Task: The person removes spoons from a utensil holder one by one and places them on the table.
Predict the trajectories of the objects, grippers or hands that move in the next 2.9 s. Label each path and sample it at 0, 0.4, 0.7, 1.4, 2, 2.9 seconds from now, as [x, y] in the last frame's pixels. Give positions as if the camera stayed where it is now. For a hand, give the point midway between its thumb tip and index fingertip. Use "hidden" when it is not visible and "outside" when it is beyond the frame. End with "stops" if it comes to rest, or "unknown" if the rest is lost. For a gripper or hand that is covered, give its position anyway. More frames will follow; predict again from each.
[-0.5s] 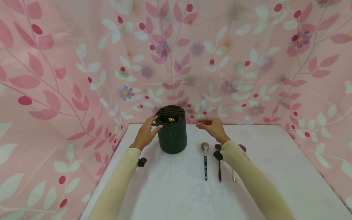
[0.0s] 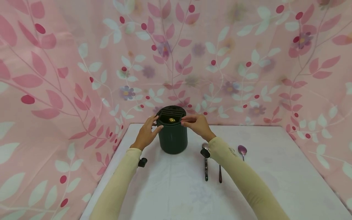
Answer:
gold spoon: [172, 120] [172, 120] [172, 120] [172, 120] [173, 117] [182, 108]
right hand: [181, 121] [177, 118] [175, 118] [171, 120] [174, 116] [186, 101]

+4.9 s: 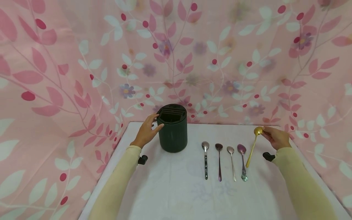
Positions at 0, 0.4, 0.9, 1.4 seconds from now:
gold spoon: [254, 144] [255, 153] [255, 161] [254, 163]
right hand: [264, 127] [261, 135] [258, 143] [257, 147]

